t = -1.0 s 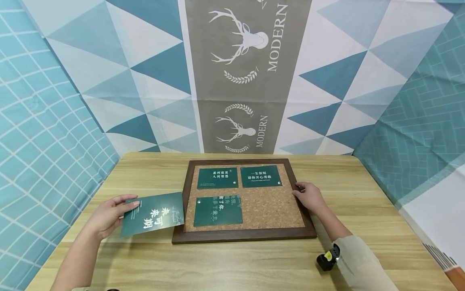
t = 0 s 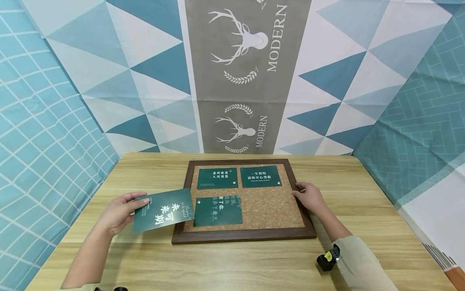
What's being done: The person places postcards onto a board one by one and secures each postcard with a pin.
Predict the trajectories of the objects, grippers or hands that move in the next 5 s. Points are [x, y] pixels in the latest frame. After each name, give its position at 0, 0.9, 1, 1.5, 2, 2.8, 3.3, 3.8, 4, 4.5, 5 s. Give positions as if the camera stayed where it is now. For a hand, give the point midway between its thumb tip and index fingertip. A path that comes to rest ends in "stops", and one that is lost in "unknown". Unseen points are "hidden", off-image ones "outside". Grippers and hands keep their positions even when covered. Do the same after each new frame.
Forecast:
green postcard with large white calligraphy (未来可期): [164, 209] [175, 207] [176, 207] [183, 206] [189, 204] [203, 202] [213, 202] [220, 202] [223, 202] [229, 200] [236, 201]
left hand: [143, 198] [154, 196] [155, 196] [161, 195] [168, 193] [183, 191] [192, 190] [200, 190] [203, 189] [209, 188] [216, 189]

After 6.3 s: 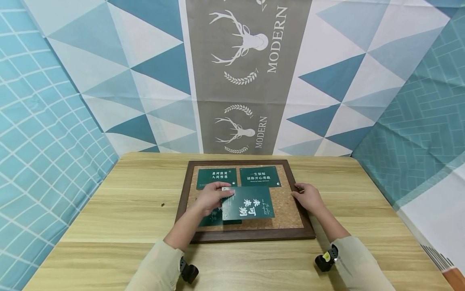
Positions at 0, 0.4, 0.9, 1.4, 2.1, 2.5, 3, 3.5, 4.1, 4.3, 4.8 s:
green postcard with large white calligraphy (未来可期): [247, 203] [252, 204] [256, 204] [259, 204] [263, 204] stops
left hand: [229, 189] [234, 190] [238, 190] [241, 190] [245, 191] [247, 191] [248, 193] [248, 193] [248, 194] stops

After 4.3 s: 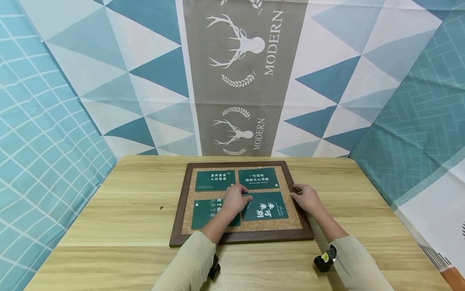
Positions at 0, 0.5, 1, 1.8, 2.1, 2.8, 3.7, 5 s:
left hand: [247, 196] [247, 198] [247, 198] [235, 194] [230, 193] [213, 190] [189, 191] [161, 200]

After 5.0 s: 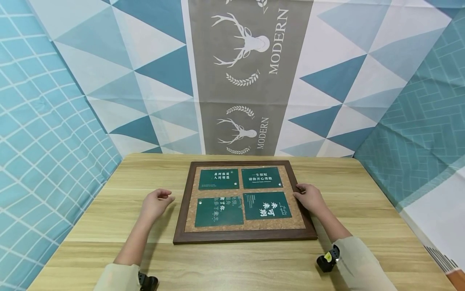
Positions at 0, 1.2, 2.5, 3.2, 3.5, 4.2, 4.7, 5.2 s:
left hand: [165, 198] [158, 208] [161, 202] [164, 198] [166, 197] [170, 197] [175, 197] [185, 196]
right hand: [293, 191] [293, 191] [293, 190] [291, 188] [289, 188] [282, 188] [273, 193] [268, 198]

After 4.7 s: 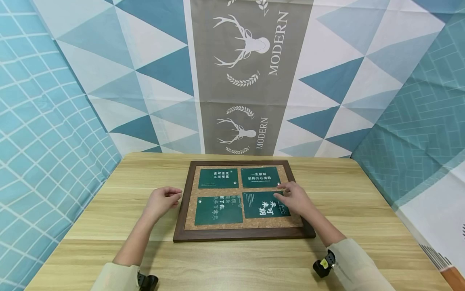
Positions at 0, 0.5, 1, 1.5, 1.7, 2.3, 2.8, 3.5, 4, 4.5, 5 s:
left hand: [175, 195] [186, 194] [193, 196] [202, 197] [206, 198] [217, 201] [226, 202] [238, 208] [245, 212] [247, 217] [245, 218]
right hand: [272, 192] [267, 197] [264, 200] [264, 204] stops

